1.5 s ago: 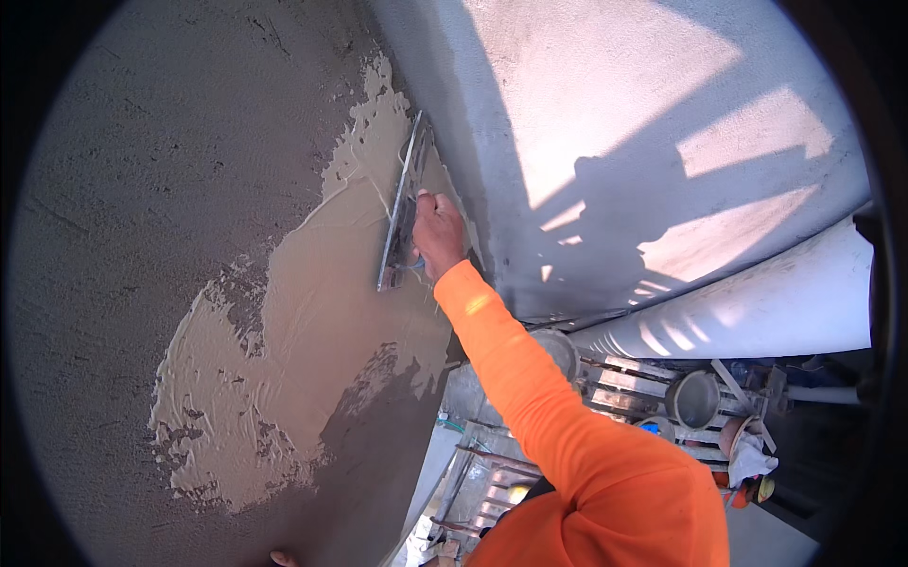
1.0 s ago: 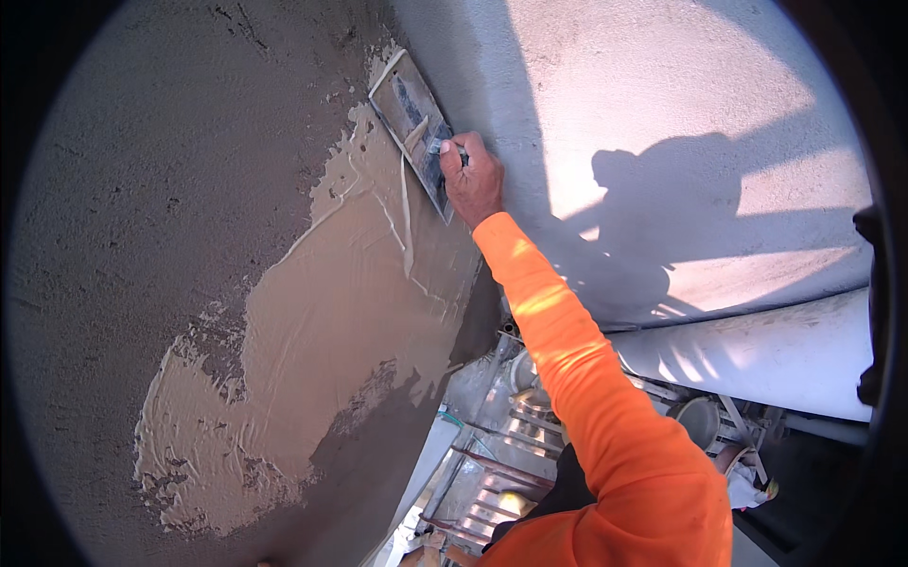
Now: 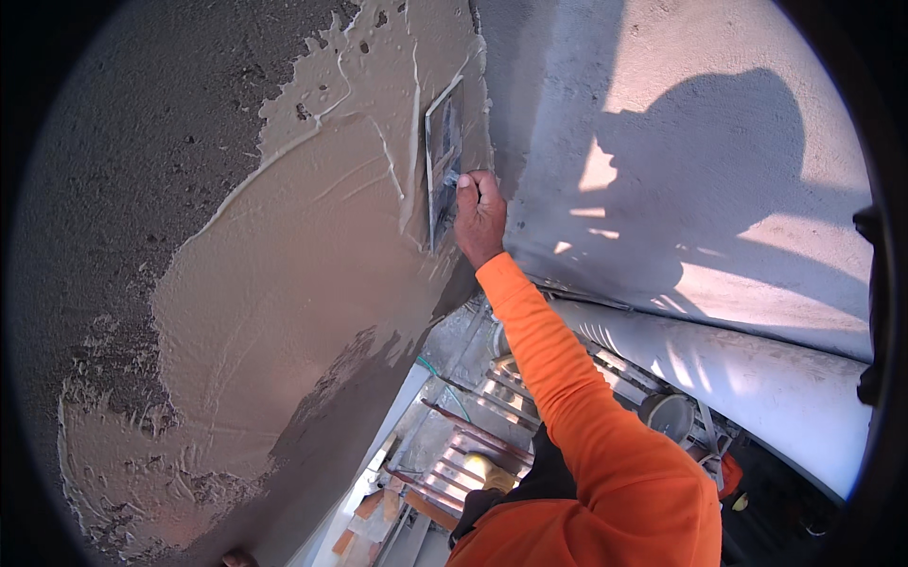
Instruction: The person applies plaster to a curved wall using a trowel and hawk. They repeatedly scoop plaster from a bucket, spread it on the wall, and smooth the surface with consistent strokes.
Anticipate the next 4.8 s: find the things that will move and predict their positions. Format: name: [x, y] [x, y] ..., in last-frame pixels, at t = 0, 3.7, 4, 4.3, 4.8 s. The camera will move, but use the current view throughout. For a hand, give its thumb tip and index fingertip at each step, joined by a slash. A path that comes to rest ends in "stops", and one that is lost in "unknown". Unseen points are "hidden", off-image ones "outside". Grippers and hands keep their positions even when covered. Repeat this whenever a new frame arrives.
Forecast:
rectangular steel plastering trowel: [444, 163] [392, 324] [341, 370] [371, 367] [414, 333]
right hand: [463, 176]/[464, 185] [406, 334]/[406, 341] [353, 396]/[364, 388] [373, 388]/[383, 385] [430, 321]/[423, 335]

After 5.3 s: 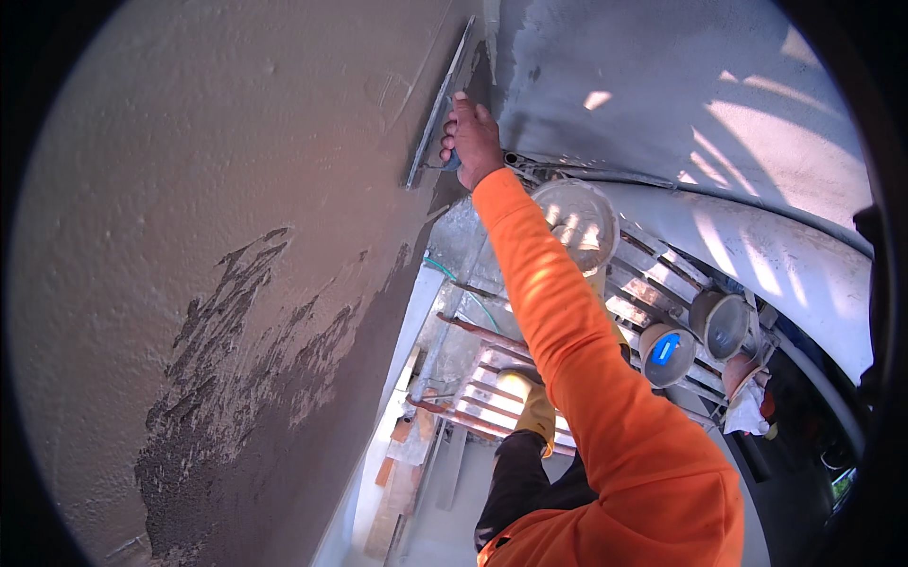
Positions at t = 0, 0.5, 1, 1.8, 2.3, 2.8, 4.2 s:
rectangular steel plastering trowel: [441, 106] [214, 362] [339, 441] [610, 300] [613, 288] [617, 284] [583, 287]
wooden-handled scooping trowel: [549, 245] [549, 245] [549, 245] [549, 245] [560, 237] [552, 242] [556, 279]
right hand: [458, 93]/[453, 116] [270, 412]/[292, 377] [361, 453]/[369, 432] [623, 294]/[608, 294] [623, 284]/[608, 280] [628, 279]/[617, 279] [587, 279]/[573, 277]

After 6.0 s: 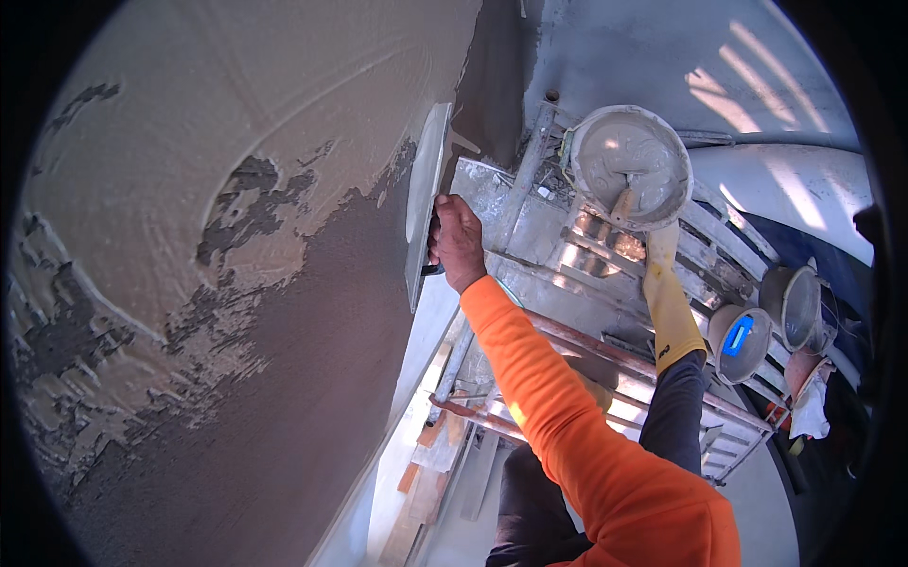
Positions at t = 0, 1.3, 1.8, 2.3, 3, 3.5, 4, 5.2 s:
rectangular steel plastering trowel: [428, 204] hidden [477, 199] [433, 136] hidden hidden hidden [694, 266]

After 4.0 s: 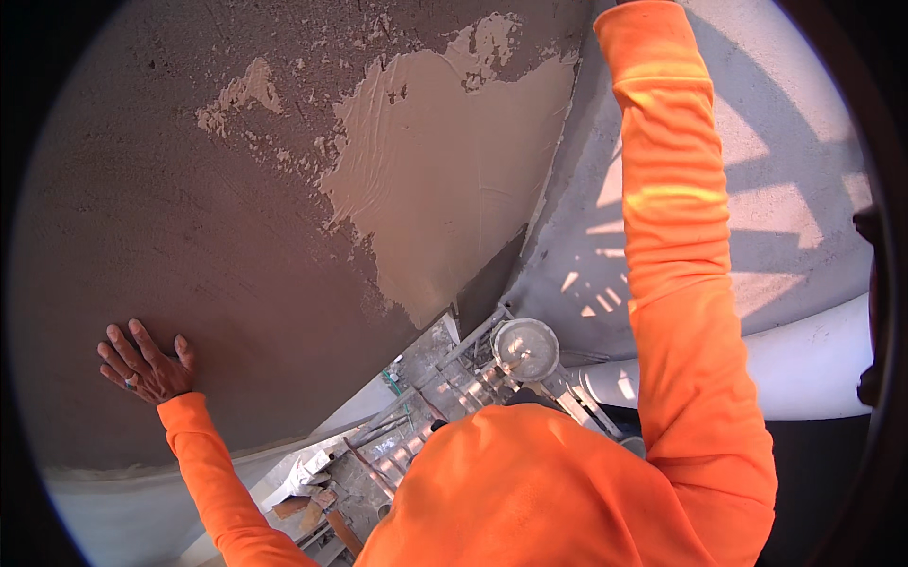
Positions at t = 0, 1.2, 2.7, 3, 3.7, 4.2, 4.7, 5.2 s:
rectangular steel plastering trowel: hidden [538, 400] [549, 398] [551, 400] [529, 393] [526, 386] [546, 374] [536, 286]
wooden-handled scooping trowel: hidden [520, 359] [518, 353] [519, 354] [519, 356] [503, 375] [511, 359] hidden
left hand: [174, 335]/[136, 318] [505, 372]/[500, 367] [508, 363]/[494, 357] [511, 365]/[496, 363] [497, 376]/[494, 370] [479, 381]/[482, 372] [486, 383]/[491, 367] [343, 345]/[333, 323]

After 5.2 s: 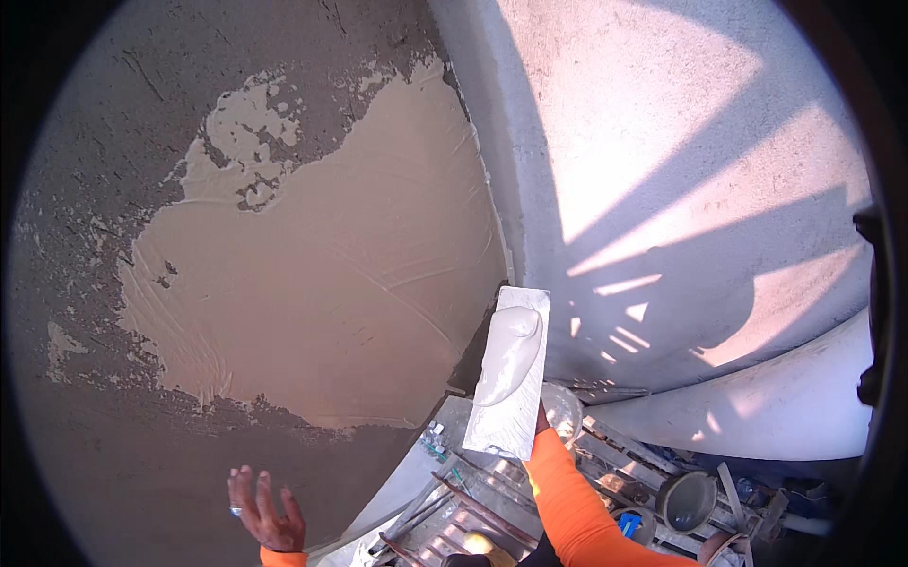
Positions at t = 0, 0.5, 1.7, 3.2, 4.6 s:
rectangular steel plastering trowel: [509, 371] [443, 215] hidden [411, 144] [140, 218]
right hand: [530, 360]/[507, 359] [465, 203]/[435, 205] unknown

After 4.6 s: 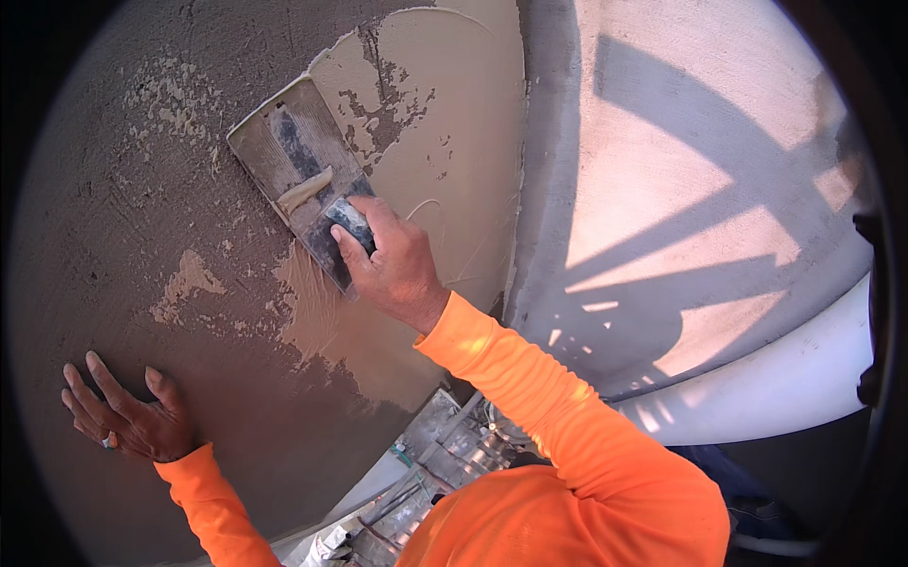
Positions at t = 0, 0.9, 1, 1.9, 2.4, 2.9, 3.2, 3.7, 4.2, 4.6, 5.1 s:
rectangular steel plastering trowel: [309, 181] [370, 213] [309, 243] [515, 93] [504, 185] [470, 206] [504, 194] [423, 144] [281, 281] [438, 64] [552, 358]
right hand: [344, 222]/[358, 197] [368, 238]/[381, 231] [326, 275]/[341, 257] [518, 102]/[527, 101] [508, 201]/[515, 194] [488, 227]/[493, 215] [502, 208]/[506, 204] [425, 170]/[436, 166] [308, 303]/[321, 279] [419, 18]/[450, 13] [561, 360]/[558, 361]

